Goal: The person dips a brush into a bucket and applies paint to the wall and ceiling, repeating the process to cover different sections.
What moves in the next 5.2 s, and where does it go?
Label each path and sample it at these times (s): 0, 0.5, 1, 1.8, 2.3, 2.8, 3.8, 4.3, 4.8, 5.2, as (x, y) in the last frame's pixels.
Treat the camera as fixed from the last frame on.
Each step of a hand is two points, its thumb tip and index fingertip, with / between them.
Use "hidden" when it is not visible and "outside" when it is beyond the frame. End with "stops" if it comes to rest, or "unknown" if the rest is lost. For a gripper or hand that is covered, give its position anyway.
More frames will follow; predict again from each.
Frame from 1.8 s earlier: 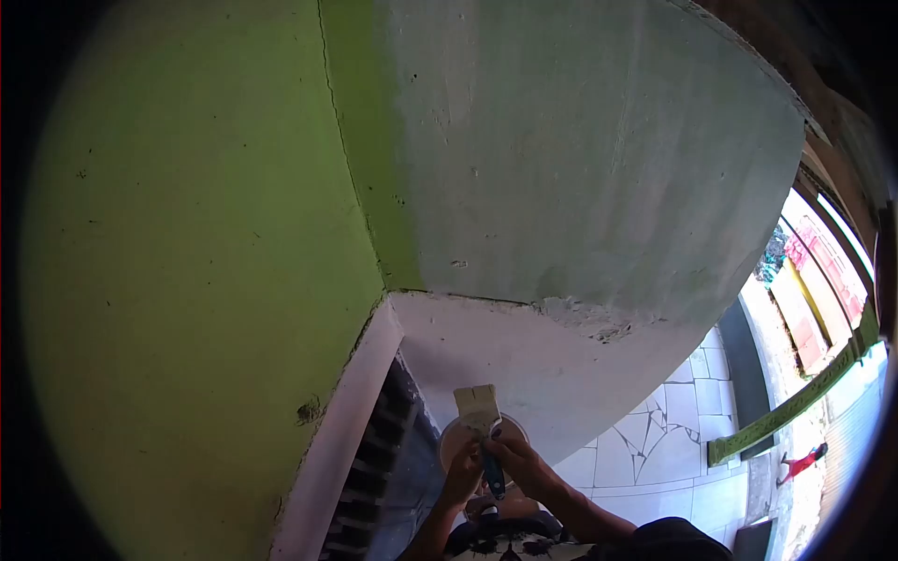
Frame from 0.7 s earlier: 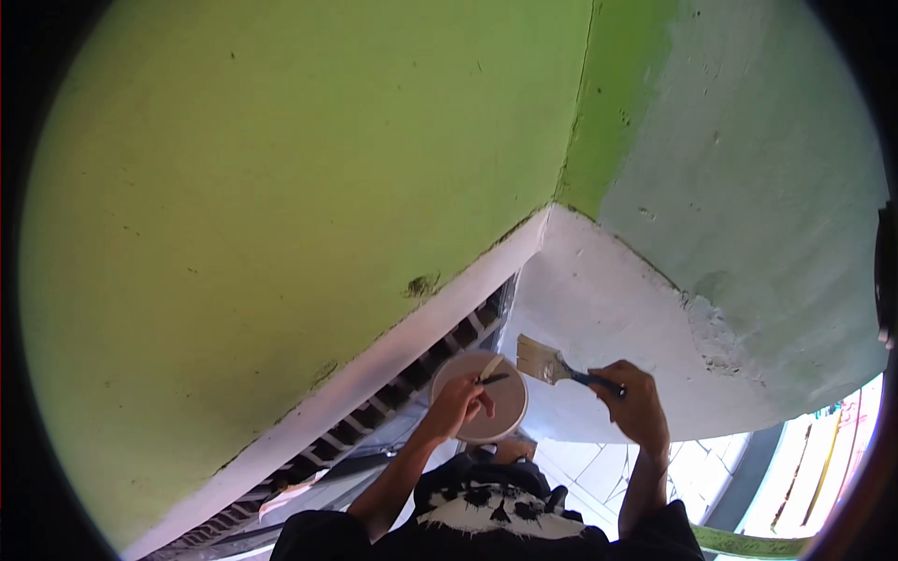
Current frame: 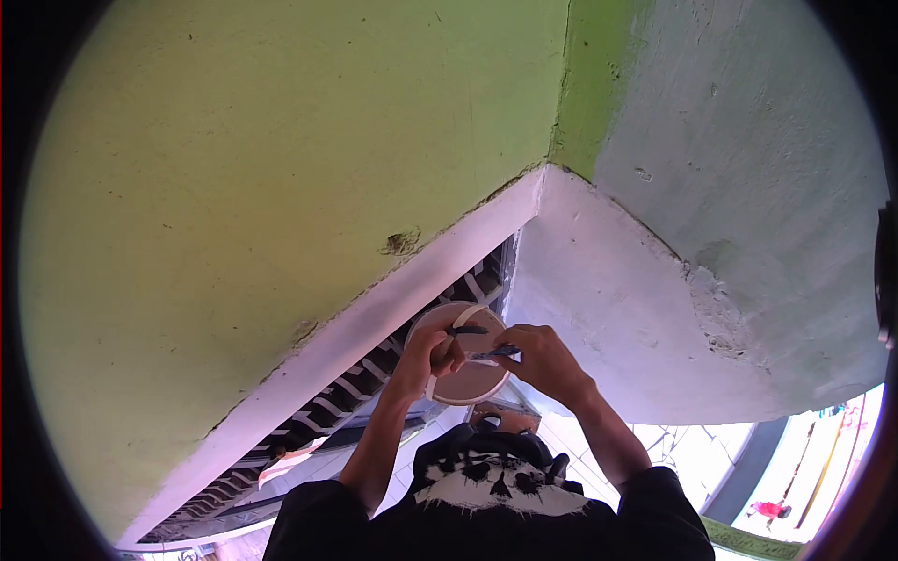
wide paintbrush with blue handle: (490, 353) hidden hidden hidden (511, 353) (517, 366) (528, 360) (526, 354) (524, 360) (539, 360)
left hand: (438, 331)/(470, 330) (444, 329)/(476, 323) (450, 328)/(484, 321) (450, 324)/(483, 314) (449, 314)/(483, 313) (455, 319)/(488, 320) (457, 318)/(475, 346) (452, 316)/(470, 343) (454, 317)/(471, 345) (462, 319)/(495, 316)
right hand: (499, 357)/(498, 342) (464, 360)/(453, 345) (462, 362)/(454, 344) (469, 360)/(461, 350) (517, 351)/(514, 339) (526, 373)/(521, 360) (540, 368)/(536, 356) (540, 361)/(535, 350) (536, 370)/(532, 358) (544, 370)/(545, 359)

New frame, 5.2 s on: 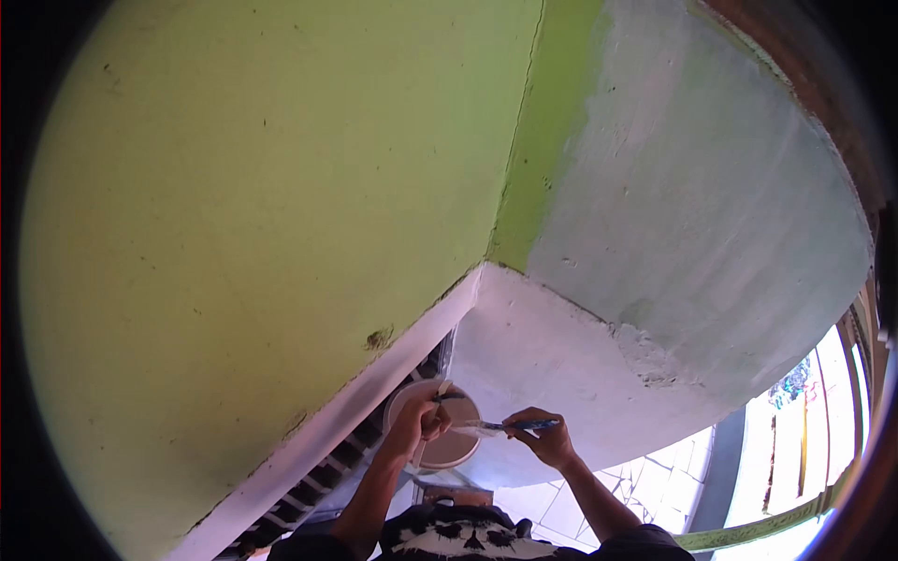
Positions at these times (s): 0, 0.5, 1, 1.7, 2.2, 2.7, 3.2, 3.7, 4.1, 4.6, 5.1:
wide paintbrush with blue handle: (501, 426) (501, 424) (555, 375) outside (570, 5) outside (518, 232) (506, 236) outside (516, 211) (523, 50)
white paint bucket: (434, 424) (439, 425) (431, 424) (428, 440) (432, 425) (434, 429) (431, 436) (422, 448) (428, 440) stops
left hand: (430, 401)/(456, 396) (433, 401)/(461, 399) (421, 396)/(449, 394) (421, 415)/(447, 407) (427, 404)/(453, 400) (433, 405)/(459, 398) (425, 418)/(452, 411) (419, 427)/(446, 416) (421, 421)/(446, 417) (425, 413)/(451, 406) (422, 417)/(446, 412)
right hand: (508, 433)/(507, 424) (512, 428)/(508, 420) (570, 379)/(567, 369) outside (574, 37)/(578, 33) (565, 6)/(573, 4) (526, 256)/(524, 253) (497, 229)/(512, 232) outside (524, 234)/(511, 227) (535, 55)/(538, 51)

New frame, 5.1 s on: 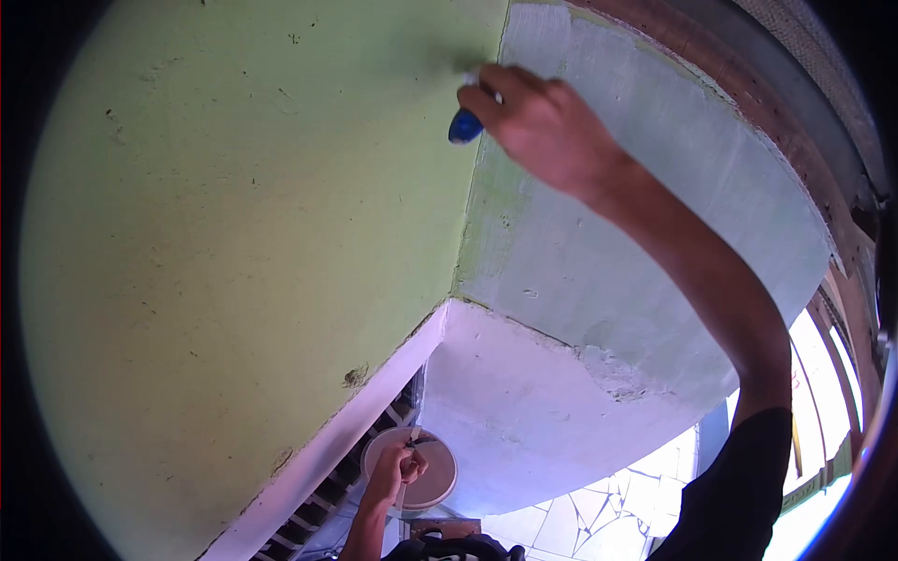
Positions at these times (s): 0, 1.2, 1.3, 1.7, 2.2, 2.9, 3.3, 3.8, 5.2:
wide paintbrush with blue handle: (477, 102) (476, 170) (483, 64) (483, 217) (532, 58) (458, 279) (457, 305) (455, 333) (559, 69)
white paint bucket: (411, 468) (400, 469) (401, 469) (406, 469) (407, 472) (422, 463) (418, 467) (412, 461) (430, 457)
left hand: (405, 448)/(428, 441) (392, 452)/(415, 447) (394, 452)/(416, 445) (396, 455)/(419, 441) (400, 452)/(422, 443) (413, 449)/(436, 437) (412, 448)/(434, 433) (403, 446)/(426, 433) (421, 435)/(444, 427)
right hand: (488, 106)/(490, 103) (470, 163)/(477, 158) (496, 64)/(493, 57) (493, 240)/(477, 232) (531, 56)/(539, 51) (457, 288)/(463, 283) (541, 8)/outside (461, 350)/(457, 346) (579, 75)/(563, 55)

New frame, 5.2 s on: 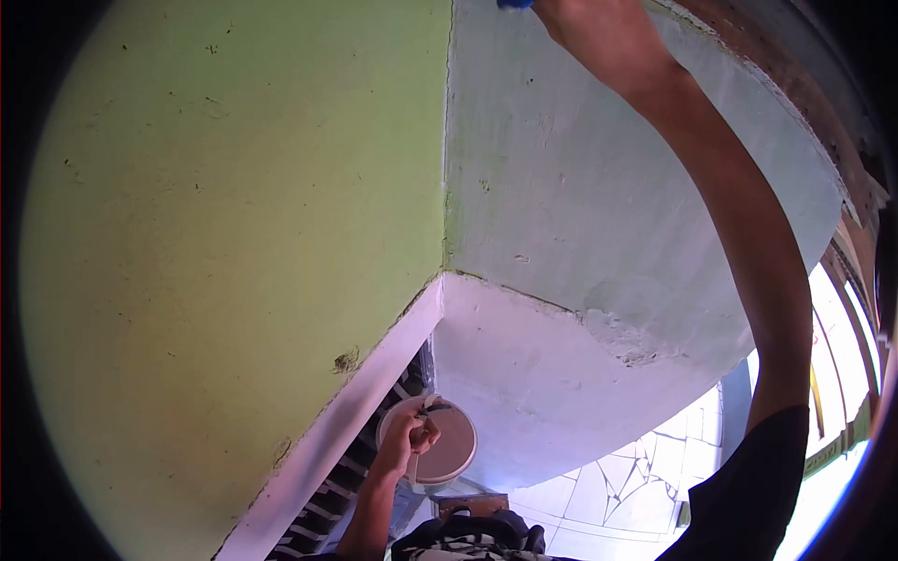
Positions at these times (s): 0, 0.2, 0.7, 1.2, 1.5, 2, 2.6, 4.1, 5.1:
wide paintbrush with blue handle: (515, 4) (499, 132) (445, 231) (466, 85) (455, 278) (458, 144) (455, 294) hidden (480, 413)
white paint bucket: (428, 439) (432, 434) (419, 437) (417, 433) (422, 431) (423, 442) (436, 428) (450, 430) (437, 431)
left hand: (418, 416)/(443, 406) (418, 411)/(443, 403) (408, 415)/(433, 408) (403, 414)/(427, 401) (408, 416)/(432, 400) (413, 422)/(436, 406) (419, 412)/(445, 396) (443, 418)/(461, 391) (434, 418)/(456, 395)
right hand: (541, 8)/outside (500, 157)/(490, 150) (441, 237)/(445, 226) (482, 108)/(459, 100) (461, 306)/(460, 295) (447, 146)/(465, 139) (462, 314)/(457, 307) (433, 443)/(431, 432) (487, 402)/(486, 401)

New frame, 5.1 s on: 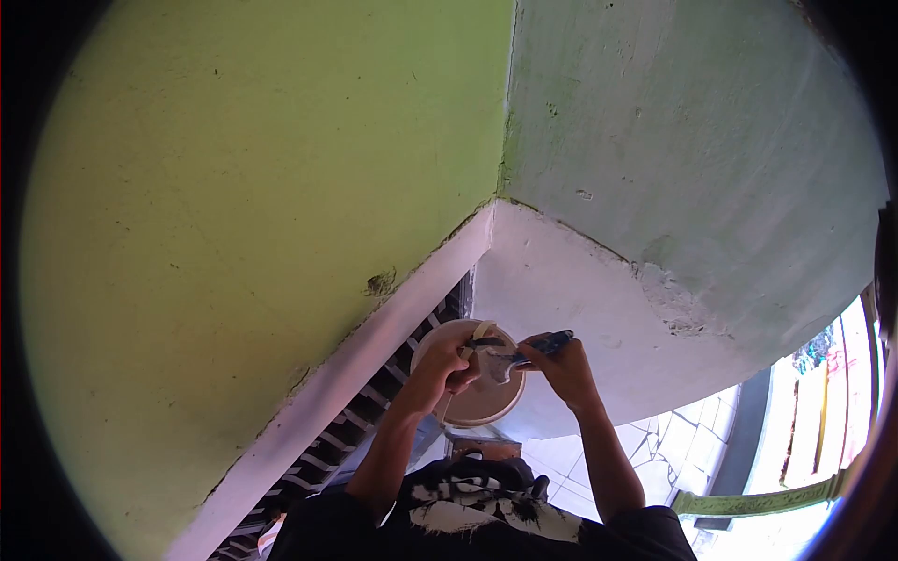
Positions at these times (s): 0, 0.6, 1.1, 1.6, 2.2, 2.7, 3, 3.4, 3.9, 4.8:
wide paintbrush with blue handle: (516, 359) (535, 373) (560, 342) outside outside outside (518, 8) (495, 211) (518, 161) outside
white paint bucket: (469, 373) (469, 364) (469, 365) (451, 372) (446, 370) (446, 373) (450, 373) (441, 376) (430, 379) (439, 381)
left hand: (468, 358)/(494, 335) (467, 352)/(491, 334) (461, 352)/(491, 331) (448, 358)/(473, 335) (441, 360)/(467, 335) (445, 356)/(470, 334) (443, 359)/(469, 335) (432, 366)/(458, 340) (427, 371)/(451, 343) (433, 366)/(460, 342)
right hand: (526, 348)/(524, 347) (554, 378)/(556, 370) (582, 340)/(581, 332) outside outside outside (527, 30)/(512, 20) (492, 219)/(491, 209) (510, 162)/(509, 158) outside

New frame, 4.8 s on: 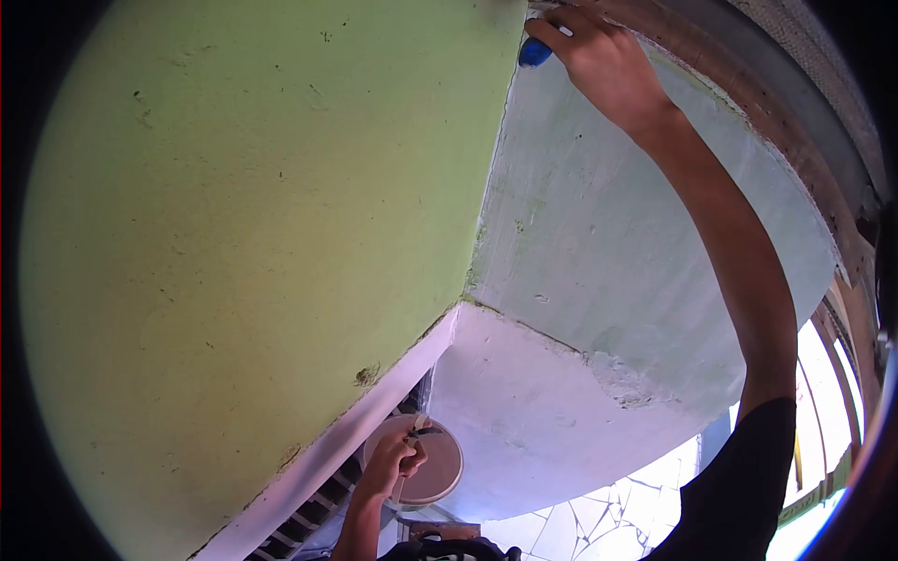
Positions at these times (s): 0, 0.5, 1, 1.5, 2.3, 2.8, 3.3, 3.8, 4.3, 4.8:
wide paintbrush with blue handle: (543, 41) (466, 331) (521, 60) (512, 185) (512, 46) (462, 331) (551, 47) (489, 293) (502, 29) (466, 323)
white paint bucket: (414, 460) (420, 450) (418, 460) (426, 455) (427, 450) (424, 453) (432, 448) (433, 447) (423, 453) (432, 445)
left hand: (410, 447)/(430, 426) (412, 439)/(432, 420) (414, 445)/(434, 426) (416, 444)/(437, 422) (420, 439)/(439, 416) (416, 444)/(434, 418) (424, 438)/(443, 415) (425, 435)/(445, 413) (420, 440)/(439, 416) (424, 435)/(441, 411)
right hand: (560, 38)/(540, 26) (471, 340)/(461, 333) (530, 69)/(524, 53) (518, 198)/(503, 192) (522, 54)/(500, 41) (469, 335)/(457, 330) (571, 57)/(546, 48) (494, 300)/(479, 295) (514, 31)/(496, 18) (469, 330)/(457, 323)

